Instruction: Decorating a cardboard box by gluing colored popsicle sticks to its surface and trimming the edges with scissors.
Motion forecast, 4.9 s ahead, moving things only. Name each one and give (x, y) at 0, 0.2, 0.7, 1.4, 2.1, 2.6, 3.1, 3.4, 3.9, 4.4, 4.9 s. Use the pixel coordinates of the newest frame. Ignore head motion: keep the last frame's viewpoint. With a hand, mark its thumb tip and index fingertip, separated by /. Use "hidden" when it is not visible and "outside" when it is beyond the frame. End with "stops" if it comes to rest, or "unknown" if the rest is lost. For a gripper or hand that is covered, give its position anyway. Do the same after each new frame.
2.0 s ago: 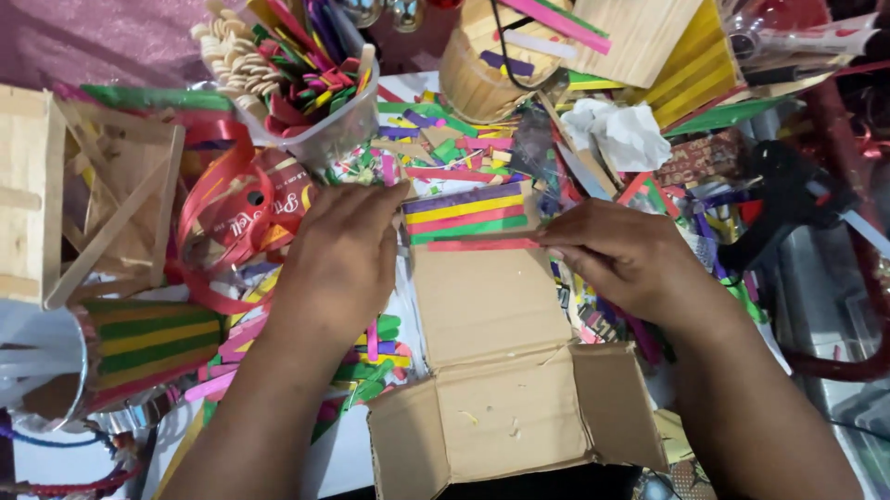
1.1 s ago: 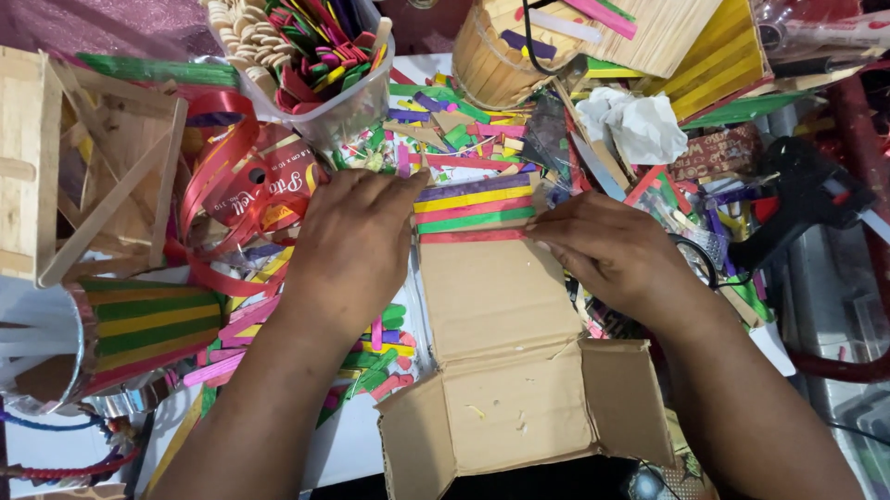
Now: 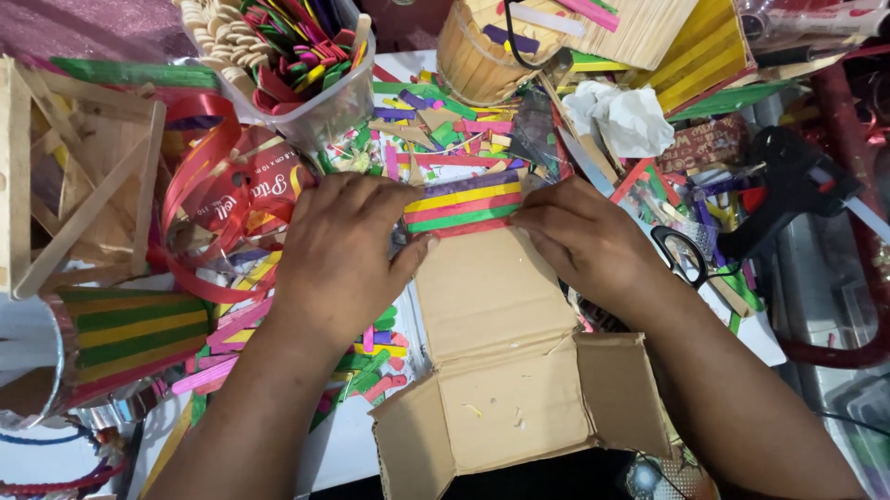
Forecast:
flattened cardboard box: (501, 340) (501, 341) (502, 340) (501, 340) (502, 342) (499, 340) (509, 337) (515, 341) (521, 340) (528, 346) (517, 347)
red popsicle stick, trimmed: (466, 228) (466, 227) (470, 224) (466, 226) (465, 228) (478, 229) (515, 247) (519, 247) (522, 247) (523, 243) (520, 249)
left hand: (424, 242)/(420, 193) (425, 243)/(421, 191) (434, 233)/(416, 193) (429, 234)/(413, 191) (419, 234)/(418, 195) (420, 230)/(427, 151) (489, 249)/(496, 218) (489, 241)/(497, 211) (497, 242)/(507, 213) (491, 236)/(499, 214) (496, 241)/(501, 218)
right hand: (527, 232)/(511, 219) (526, 229)/(508, 219) (524, 234)/(508, 219) (545, 239)/(502, 224) (549, 239)/(500, 224) (570, 223)/(541, 200) (553, 234)/(552, 201) (554, 235)/(556, 188) (555, 238)/(560, 196) (563, 238)/(553, 186) (533, 256)/(551, 204)

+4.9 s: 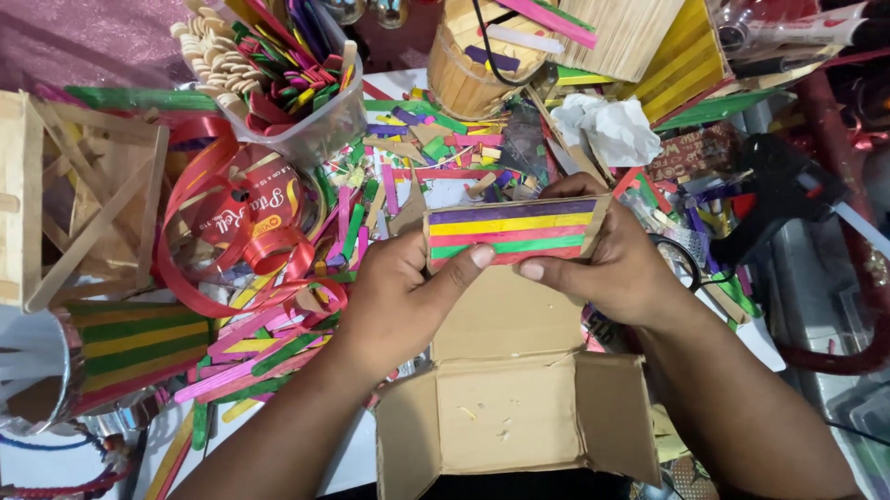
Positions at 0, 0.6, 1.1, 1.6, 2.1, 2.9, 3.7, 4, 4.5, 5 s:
flattened cardboard box: (508, 354) (500, 349) (501, 366) (507, 357) (500, 361) (500, 381) (526, 386) (510, 384) (496, 389) (487, 369)
red popsicle stick, trimmed: (509, 258) (493, 235) (503, 256) (511, 251) (506, 247) (500, 276) (509, 285) (508, 276) (506, 286) (534, 239)
left hand: (483, 250)/(490, 228) (445, 223)/(394, 264) (467, 241)/(481, 224) (490, 255)/(495, 222) (497, 251)/(475, 186) (456, 236)/(463, 211) (420, 218)/(417, 229) (464, 251)/(468, 189) (445, 254)/(447, 215) (419, 227)/(424, 216)
right hand: (523, 265)/(540, 213) (634, 187)/(642, 227) (559, 264)/(585, 140) (557, 251)/(588, 136) (557, 248)/(576, 145) (561, 246)/(552, 224) (568, 231)/(577, 217) (562, 231)/(580, 211) (687, 183)/(639, 230) (627, 209)/(632, 197)

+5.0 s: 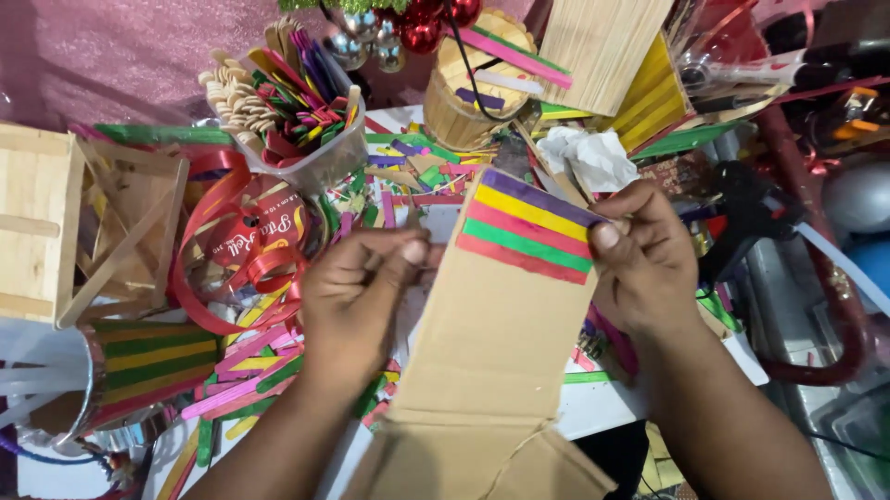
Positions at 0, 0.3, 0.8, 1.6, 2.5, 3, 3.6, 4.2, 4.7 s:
flattened cardboard box: (480, 382) (397, 318) (319, 226) (363, 239) (295, 69) outside outside (538, 102) (523, 208)
red popsicle stick, trimmed: (520, 260) (532, 197) (526, 202) (573, 260) (545, 254) (546, 239) (843, 110) (521, 306) (523, 300)
left hand: (415, 250)/(419, 240) (437, 296)/(444, 252) (460, 285)/(463, 260) (480, 320)/(488, 271) (364, 251)/(379, 240) (378, 263)/(377, 250) (424, 321)/(455, 291) (526, 344)/(460, 251) (466, 307)/(457, 340)
right hand: (602, 231)/(607, 221) (612, 221)/(610, 210) (555, 285)/(546, 250) (566, 277)/(560, 231) (635, 223)/(640, 215) (660, 236)/(660, 190) outside (602, 316)/(620, 305) (586, 303)/(602, 286)

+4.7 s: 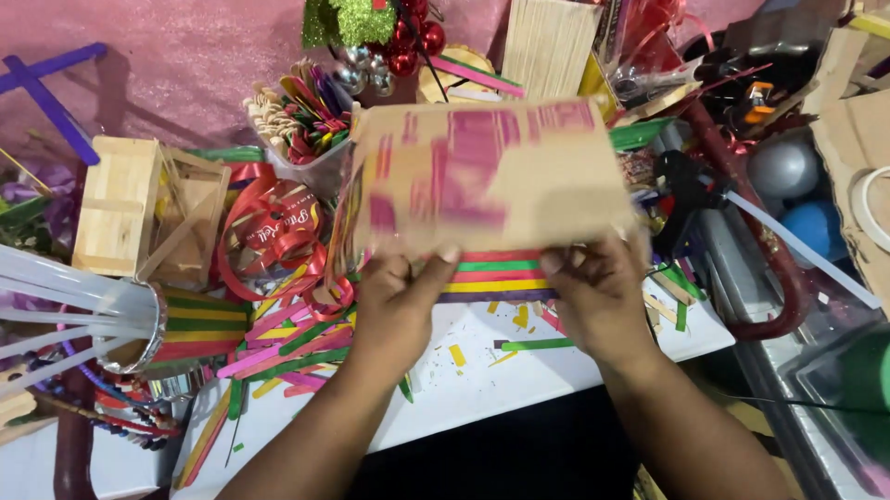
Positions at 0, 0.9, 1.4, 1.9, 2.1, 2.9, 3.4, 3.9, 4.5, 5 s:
flattened cardboard box: (487, 181) (416, 154) (427, 173) (413, 117) (361, 75) (355, 117) (419, 104) (548, 101) (549, 131) (536, 133)
red popsicle stick, trimmed: (494, 256) (446, 224) (452, 243) (418, 214) (352, 179) (332, 214) (384, 206) (425, 213) (438, 212) (434, 212)
black-handled scissors: hidden hidden (590, 252) (605, 247) (594, 320) (587, 253) (562, 324) (536, 305) (516, 312) (515, 311)
red popsicle stick, rounded ends: (560, 210) (560, 210) (560, 210) (575, 237) (555, 252) (445, 332) stops
left hand: (446, 260)/(441, 290) (398, 242)/(376, 198) (416, 249)/(387, 200) (382, 229)/(331, 198) (314, 187)/(253, 128) (283, 190)/(283, 158) (368, 200)/(302, 153) (407, 194)/(369, 166) (415, 196)/(372, 142) (412, 196)/(365, 140)
right hand: (547, 259)/(558, 243) (547, 280)/(550, 270) (591, 278)/(612, 241) (624, 290)/(622, 234) (596, 355)/(578, 300) (609, 301)/(571, 266) (554, 362)/(519, 295) (562, 366)/(512, 314) (538, 374)/(496, 328) (527, 369)/(492, 322)

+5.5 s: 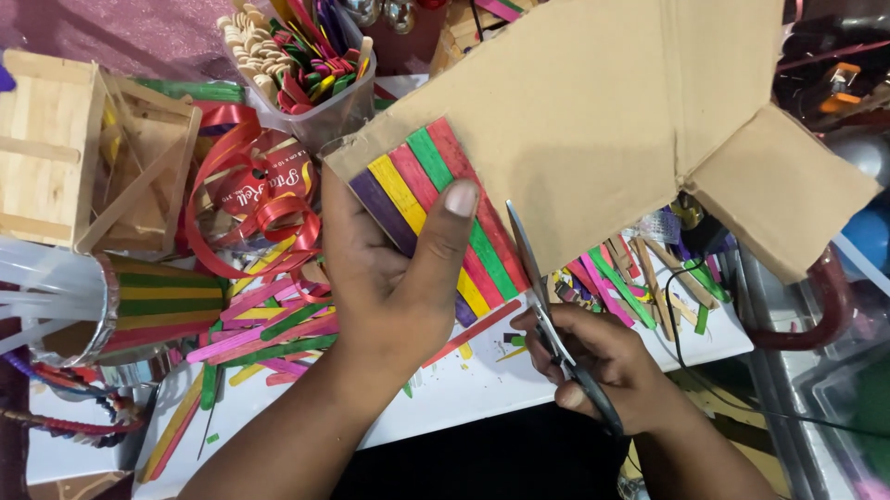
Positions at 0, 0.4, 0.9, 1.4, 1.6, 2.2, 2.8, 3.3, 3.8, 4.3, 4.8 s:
flattened cardboard box: (640, 118) (640, 118) (637, 114) (630, 125) (658, 122) (638, 112) (770, 271) (656, 241) (360, 211) (358, 234) (359, 246)
red popsicle stick, trimmed: (481, 206) (482, 209) (486, 213) (493, 223) (488, 221) (477, 215) (852, 168) outside (586, 102) (598, 131) (612, 132)
black-handled scissors: (544, 314) (544, 314) (548, 315) (547, 325) (547, 340) (626, 379) (842, 290) outside (780, 252) (627, 325) (615, 317)
left hand: (462, 188)/(397, 102) (462, 194)/(406, 124) (464, 198)/(414, 139) (472, 203)/(427, 134) (467, 203)/(423, 135) (452, 203)/(399, 130) (730, 199)/(695, 122) (455, 52)/(475, 24) (496, 260)/(542, 270) (525, 284)/(573, 301) (529, 294)/(585, 335)
right hand: (560, 397)/(519, 329) (558, 395)/(520, 330) (555, 392)/(527, 335) (533, 386)/(525, 336) (544, 405)/(518, 340) (663, 461)/(595, 391) outside outside (704, 313)/(679, 256) (637, 426)/(576, 337) (620, 412)/(572, 325)

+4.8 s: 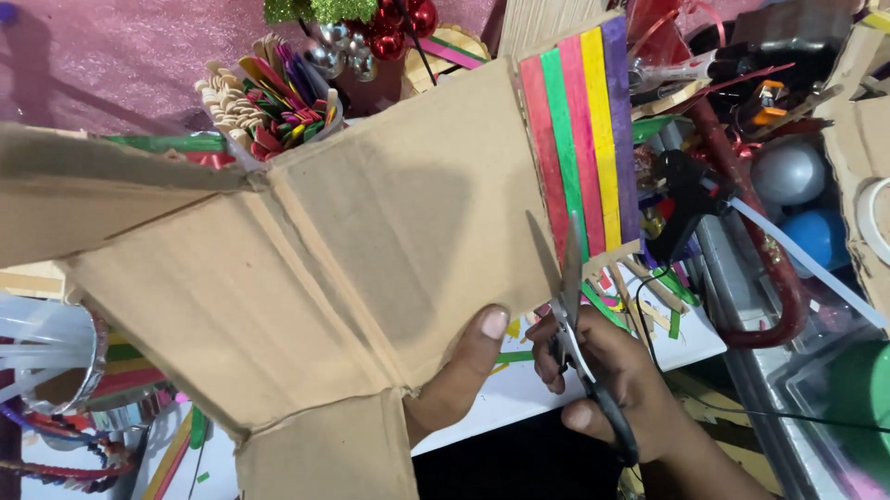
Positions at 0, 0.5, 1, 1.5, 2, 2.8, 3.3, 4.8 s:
flattened cardboard box: (327, 278) (323, 252) (332, 255) (327, 252) (334, 253) (340, 257) (337, 258) (336, 292)
red popsicle stick, trimmed: (547, 160) (515, 177) (517, 181) (514, 179) (514, 172) (522, 175) (526, 170) (592, 302)
black-handled scissors: (567, 326) (556, 344) (559, 350) (558, 345) (559, 339) (557, 330) (554, 326) (669, 223)
left hand: (486, 311)/(543, 346) (479, 305)/(548, 339) (486, 306)/(556, 352) (476, 301)/(516, 286) (480, 292)/(538, 293) (488, 295)/(526, 336) (488, 298)/(479, 338) (464, 392)/(465, 380)
right hand: (572, 415)/(533, 337) (532, 400)/(540, 317) (537, 412)/(541, 330) (531, 392)/(543, 330) (532, 382)/(532, 324) (531, 374)/(529, 336) (531, 375)/(530, 349) (617, 307)/(609, 251)

